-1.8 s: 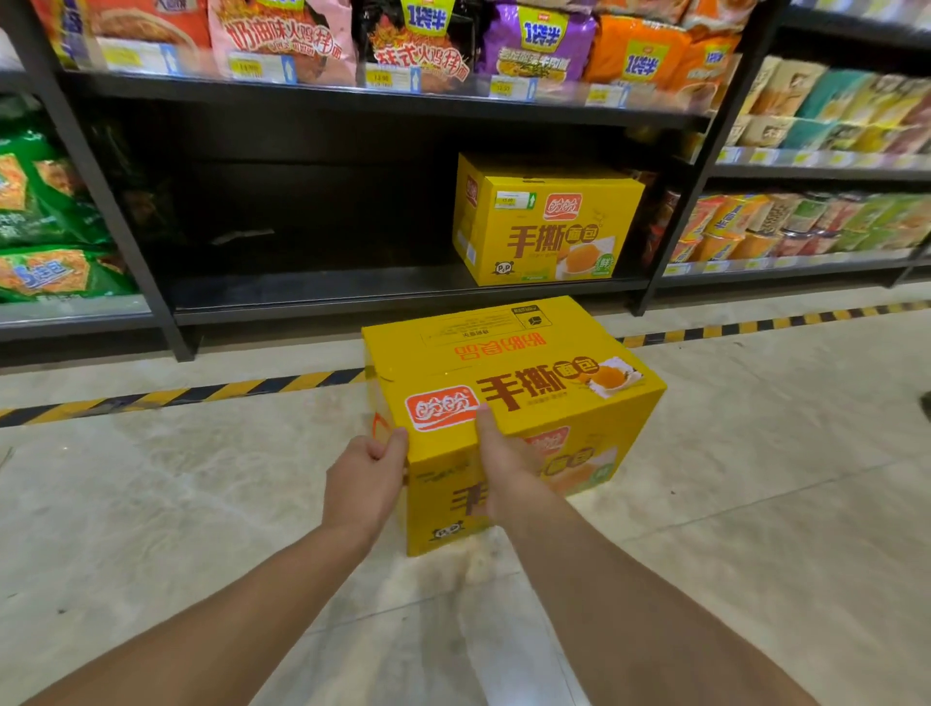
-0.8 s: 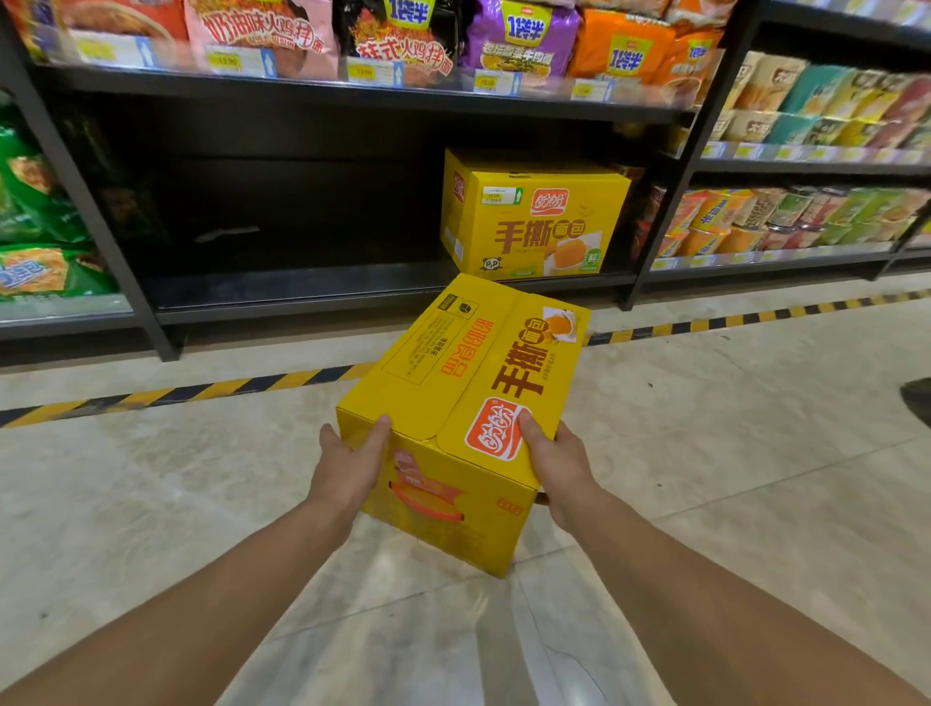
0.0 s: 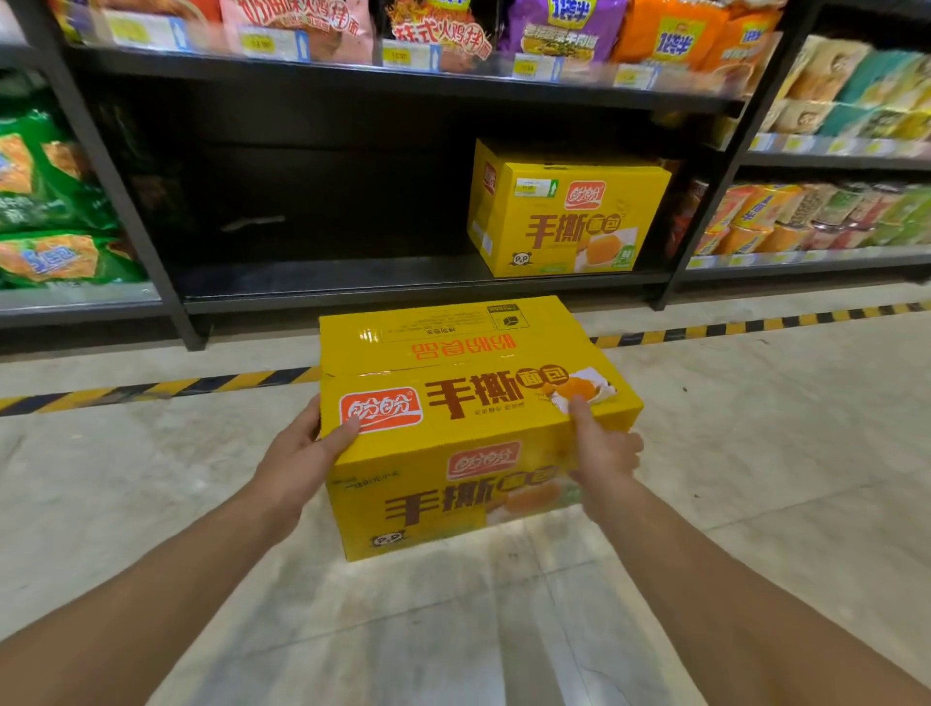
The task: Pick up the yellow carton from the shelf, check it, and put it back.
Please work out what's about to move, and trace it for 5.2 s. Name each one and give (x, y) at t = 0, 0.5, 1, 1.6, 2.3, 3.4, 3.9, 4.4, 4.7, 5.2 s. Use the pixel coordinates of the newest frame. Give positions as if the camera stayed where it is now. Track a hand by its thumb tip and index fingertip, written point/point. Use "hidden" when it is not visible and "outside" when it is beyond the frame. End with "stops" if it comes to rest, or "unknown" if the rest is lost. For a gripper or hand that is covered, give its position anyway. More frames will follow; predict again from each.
yellow bread carton: (468, 419) (456, 430) (457, 429) (458, 365) (454, 339) (457, 431) (456, 430) (418, 370) (386, 314) (358, 252)
left hand: (358, 412)/(347, 385) (340, 446)/(332, 426) (363, 504)/(344, 480) (337, 394)/(306, 360) (339, 331)/(340, 326) (334, 519)/(326, 512) (328, 425)/(320, 424) (272, 354)/(264, 358) (202, 263)/(200, 270) (230, 173)/(224, 183)
right hand: (568, 387)/(613, 437) (622, 430)/(617, 458) (551, 511)/(578, 487) (591, 406)/(603, 383) (577, 346)/(584, 348) (550, 528)/(550, 512) (584, 436)/(586, 441) (530, 351)/(534, 357) (473, 265)/(482, 277) (446, 187)/(457, 208)

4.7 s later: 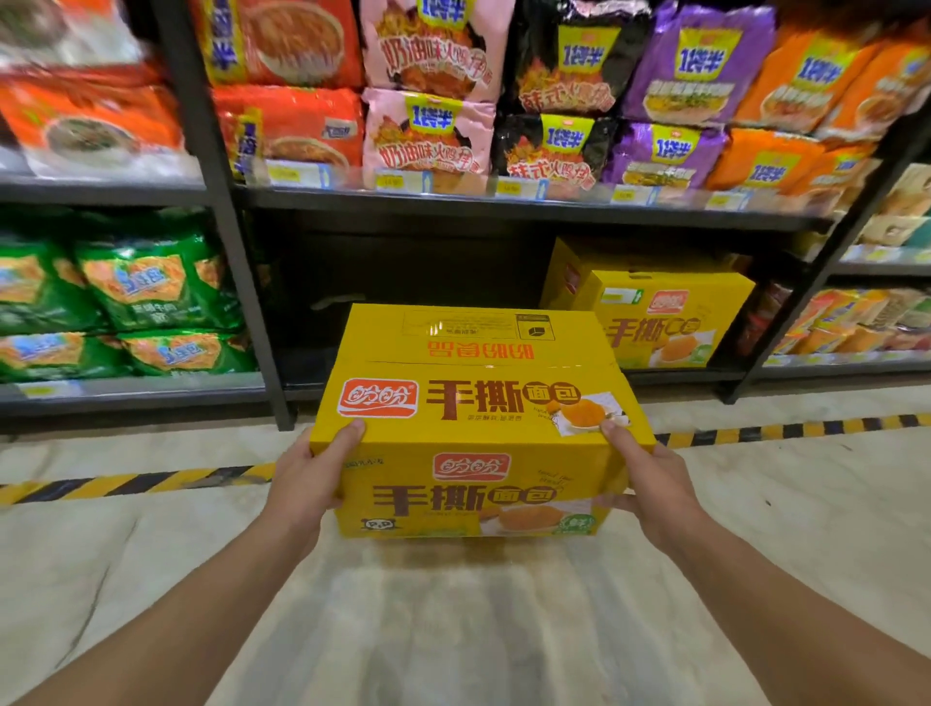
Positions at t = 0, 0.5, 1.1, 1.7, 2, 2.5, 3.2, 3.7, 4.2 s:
yellow bread carton: (477, 419) (520, 272) (487, 298) (451, 288) (448, 282) (450, 282) (679, 370) stops
left hand: (357, 417)/(349, 417) (369, 312)/(360, 316) (385, 337)/(339, 317) (369, 325)/(337, 312) (365, 312)/(334, 301) (377, 316)/(342, 301) (541, 337)/(515, 308) (646, 334)/(614, 320) (621, 276)/(587, 289)
right hand: (601, 423)/(605, 430) (556, 319)/(560, 333) (520, 334)/(530, 323) (496, 335)/(509, 326) (489, 323)/(501, 315) (491, 323)/(504, 319) (600, 354)/(615, 339) (695, 333)/(703, 324) (735, 276)/(736, 297)

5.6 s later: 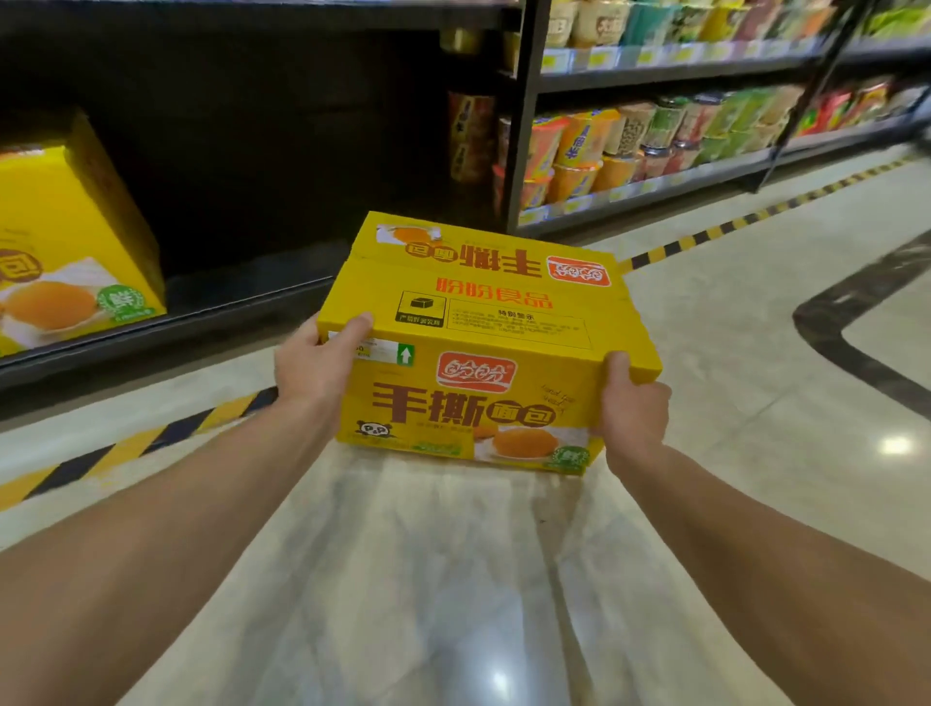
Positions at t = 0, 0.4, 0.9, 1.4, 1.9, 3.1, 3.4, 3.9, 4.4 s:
yellow bread carton: (480, 346) (484, 364) (492, 368) (484, 362) (485, 363) (531, 359) (512, 357) (511, 354) (551, 369)
left hand: (362, 313)/(362, 325) (371, 349)/(355, 343) (381, 365)/(375, 358) (400, 353)/(356, 361) (390, 348)/(378, 335) (452, 385)/(458, 386) (395, 323)/(329, 324) (398, 315)/(389, 309) (461, 373)/(428, 369)
right hand: (617, 349)/(631, 380) (617, 360)/(643, 386) (453, 348)/(509, 411) (556, 340)/(560, 341) (543, 372)/(540, 406) (576, 368)/(587, 390) (648, 356)/(634, 362) (653, 350)/(646, 390) (580, 350)/(551, 394)

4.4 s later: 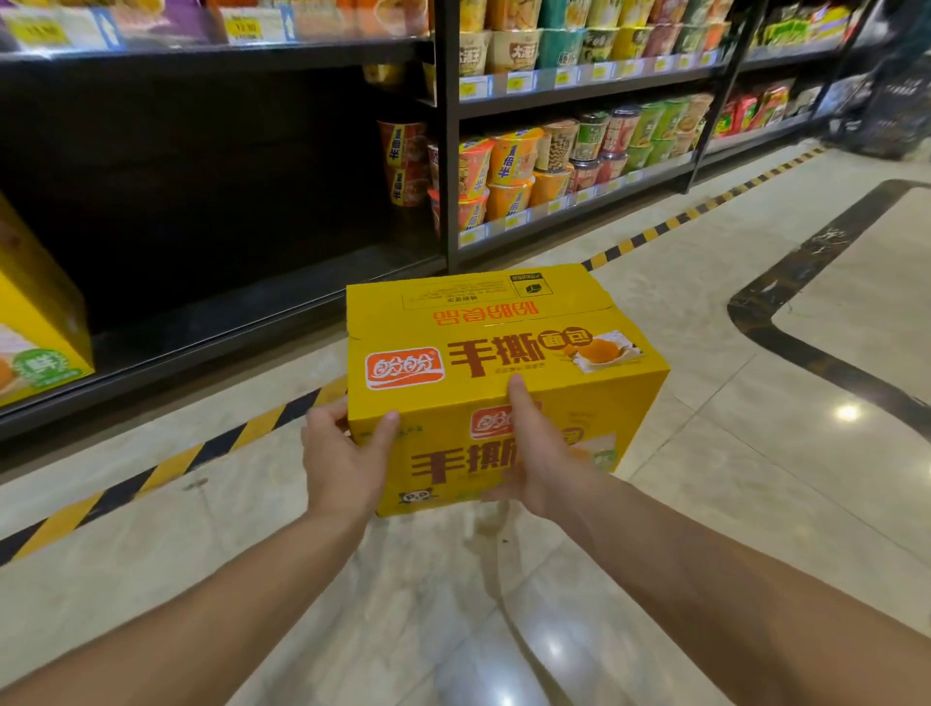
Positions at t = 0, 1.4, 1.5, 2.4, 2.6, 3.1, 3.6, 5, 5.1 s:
yellow bread carton: (495, 386) (484, 391) (481, 390) (465, 380) (467, 381) (445, 357) (433, 326) (444, 421) (441, 429)
left hand: (395, 405)/(361, 405) (409, 452)/(362, 398) (388, 444)/(359, 397) (374, 469)/(354, 449) (375, 492)/(363, 476) (298, 415)/(297, 392) (296, 333)/(301, 318) (307, 527)/(284, 498) (308, 537)/(289, 515)
right hand: (509, 369)/(492, 412) (444, 402)/(498, 430) (437, 391)/(487, 423) (553, 461)/(560, 445) (553, 461)/(559, 446) (572, 388)/(585, 412) (557, 305)/(560, 311) (571, 490)/(598, 464) (561, 503)/(587, 477)

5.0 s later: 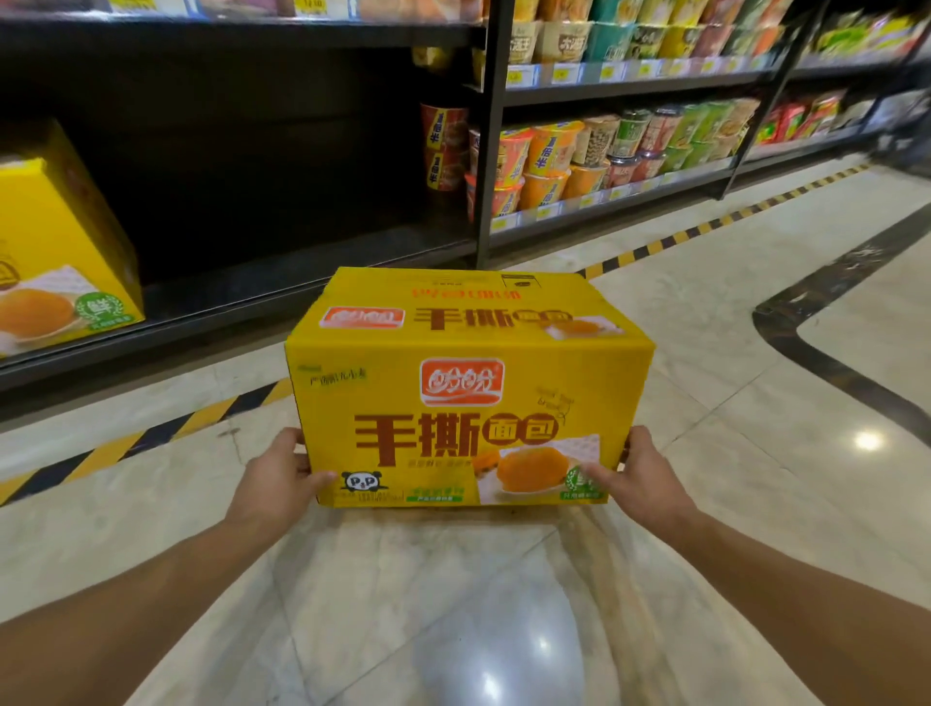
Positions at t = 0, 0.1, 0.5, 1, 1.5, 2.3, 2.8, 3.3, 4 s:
yellow bread carton: (468, 390) (465, 398) (462, 402) (458, 405) (381, 329) (320, 183) (322, 173) (319, 159) (313, 175)
left hand: (334, 474)/(315, 447) (334, 484)/(317, 464) (363, 483)/(337, 443) (324, 384)/(319, 386) (232, 314)/(235, 318) (176, 161)/(186, 169) (230, 158)/(218, 172) (245, 149)/(216, 164) (258, 232)/(235, 248)
right hand: (583, 467)/(611, 445) (572, 478)/(600, 457) (569, 471)/(572, 440) (594, 396)/(591, 411) (520, 304)/(526, 326) (450, 142)/(467, 172) (415, 142)/(422, 159) (391, 129)/(398, 135) (387, 195)/(411, 192)

